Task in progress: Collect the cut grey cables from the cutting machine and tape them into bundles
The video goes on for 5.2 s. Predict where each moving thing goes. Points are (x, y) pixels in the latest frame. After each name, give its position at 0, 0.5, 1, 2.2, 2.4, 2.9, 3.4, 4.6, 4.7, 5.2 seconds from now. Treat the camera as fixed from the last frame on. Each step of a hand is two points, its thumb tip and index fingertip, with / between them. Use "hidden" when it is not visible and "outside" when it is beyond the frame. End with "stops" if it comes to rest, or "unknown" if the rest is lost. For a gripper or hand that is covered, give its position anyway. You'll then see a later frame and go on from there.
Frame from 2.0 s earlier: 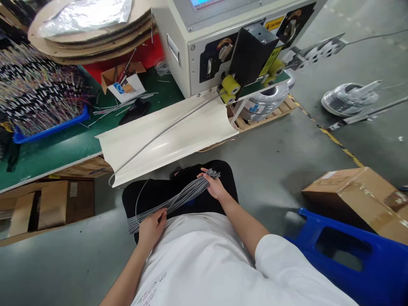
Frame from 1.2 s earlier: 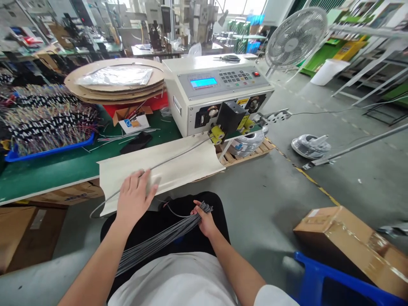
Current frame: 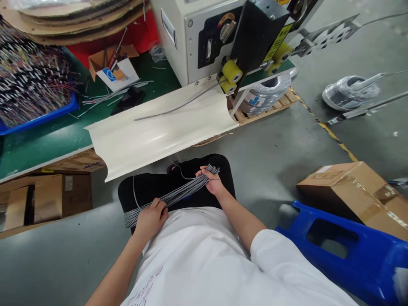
bundle of grey cables: (173, 197) (171, 197) (180, 193) (174, 197) (175, 198) (175, 196) (183, 194) (179, 196) stops
cut grey cable: (180, 107) (180, 107) (180, 107) (164, 147) (163, 160) (155, 210) (166, 208) hidden hidden hidden
cut grey cable: hidden hidden hidden hidden hidden (173, 105) (173, 105) (164, 145) (163, 147) (156, 209)
left hand: (168, 207)/(167, 204) (205, 183)/(202, 183) (199, 178)/(198, 177) (172, 161)/(169, 144) (168, 162)/(166, 156) (178, 207)/(177, 207) (216, 167)/(220, 159) (176, 153)/(166, 133) (175, 154)/(168, 136) (170, 205)/(173, 199)

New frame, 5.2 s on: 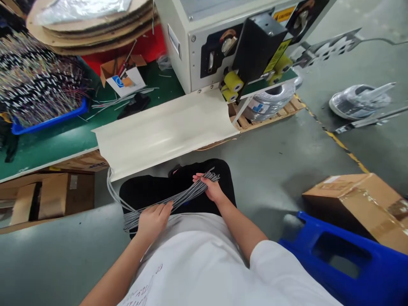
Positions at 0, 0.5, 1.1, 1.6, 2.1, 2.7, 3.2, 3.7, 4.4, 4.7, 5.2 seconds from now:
cut grey cable: hidden (167, 141) (167, 141) (167, 141) (167, 141) (154, 166) (156, 206) hidden hidden hidden hidden
cut grey cable: hidden hidden hidden hidden hidden hidden (158, 140) (158, 140) (158, 140) (155, 152) (154, 155)
left hand: (168, 209)/(171, 202) (169, 215)/(172, 209) (132, 214)/(132, 212) (182, 186)/(178, 192) (118, 229)/(120, 229) (160, 170)/(162, 164) (173, 209)/(174, 206) (140, 212)/(140, 202) (160, 188)/(169, 180) (164, 159)/(158, 143) (166, 163)/(162, 148)
right hand: (201, 177)/(198, 174) (202, 177)/(201, 175) (202, 176)/(201, 174) (205, 181)/(206, 180) (201, 175)/(201, 175) (203, 178)/(203, 176) (202, 178)/(200, 174) (203, 175)/(202, 174) stops

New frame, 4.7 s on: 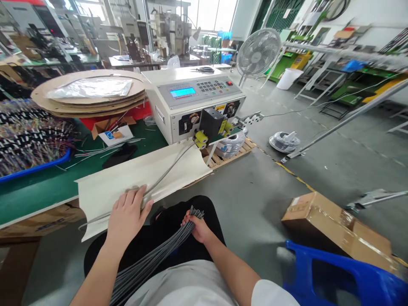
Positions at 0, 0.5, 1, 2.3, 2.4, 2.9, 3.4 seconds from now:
cut grey cable: (144, 195) (144, 198) (133, 276) hidden hidden hidden hidden
cut grey cable: hidden hidden hidden (156, 181) (156, 181) (156, 181) (150, 197)
left hand: (151, 201)/(146, 186) (153, 205)/(150, 190) (147, 279)/(151, 266) (104, 283)/(107, 279) (100, 283)/(103, 286) (110, 301)/(109, 303) (159, 200)/(155, 190)

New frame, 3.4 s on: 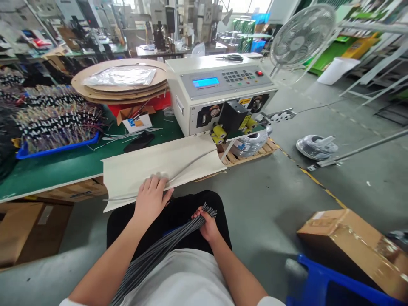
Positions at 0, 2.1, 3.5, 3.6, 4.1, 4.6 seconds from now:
bundle of grey cables: (167, 243) (174, 238) (169, 238) (169, 239) (164, 243) (164, 243)
cut grey cable: hidden (155, 176) (140, 263) (139, 264) (104, 280) hidden

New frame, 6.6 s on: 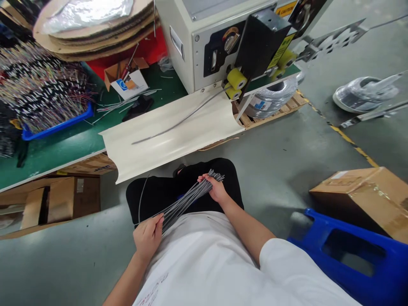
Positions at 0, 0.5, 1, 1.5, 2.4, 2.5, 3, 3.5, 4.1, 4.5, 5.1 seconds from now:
bundle of grey cables: (183, 202) (182, 202) (178, 207) (179, 206) (179, 207) (184, 200) (182, 202) (179, 205) (176, 208) (178, 207) (178, 205)
cut grey cable: (153, 223) (154, 225) (136, 233) hidden hidden hidden hidden hidden hidden hidden hidden
cut grey cable: (178, 124) (178, 124) (178, 124) (178, 124) (160, 189) (162, 207) (164, 216) (133, 224) hidden hidden hidden
cut grey cable: hidden hidden hidden hidden hidden hidden (165, 135) (165, 135) (165, 135) (160, 140) (166, 165)
left hand: (160, 221)/(162, 216) (164, 223)/(168, 218) (143, 232)/(142, 221) (144, 227)/(146, 215) (167, 190)/(170, 182) (171, 204)/(174, 196) (178, 211)/(179, 206) (137, 222)/(138, 217) (170, 187)/(179, 179) (179, 142)/(172, 125) (170, 171)/(165, 171)

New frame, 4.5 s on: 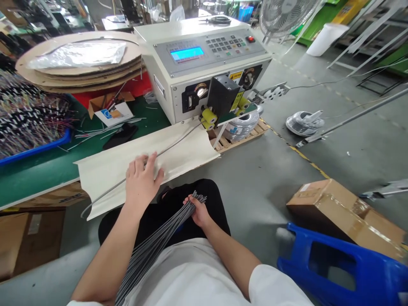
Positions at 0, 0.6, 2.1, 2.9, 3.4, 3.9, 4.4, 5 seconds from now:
bundle of grey cables: (161, 239) (160, 237) (164, 232) (163, 234) (165, 231) (170, 226) (171, 228) (172, 231)
cut grey cable: (143, 166) (148, 192) (147, 249) hidden hidden hidden hidden hidden
cut grey cable: hidden hidden (150, 159) (147, 166) (152, 191) (149, 241) (149, 243) (152, 239)
left hand: (161, 169)/(155, 153) (151, 199)/(146, 200) (163, 244)/(159, 252) (172, 165)/(162, 145) (169, 191)/(168, 187) (169, 233)/(170, 233) (168, 231)/(167, 232) (174, 228)/(173, 222)
right hand: (191, 197)/(190, 197) (191, 197)/(191, 197) (190, 199)/(187, 196) (190, 200)/(189, 199) (191, 199)/(190, 197) (190, 205)/(189, 204) (188, 209)/(187, 206) (187, 211)/(187, 210)

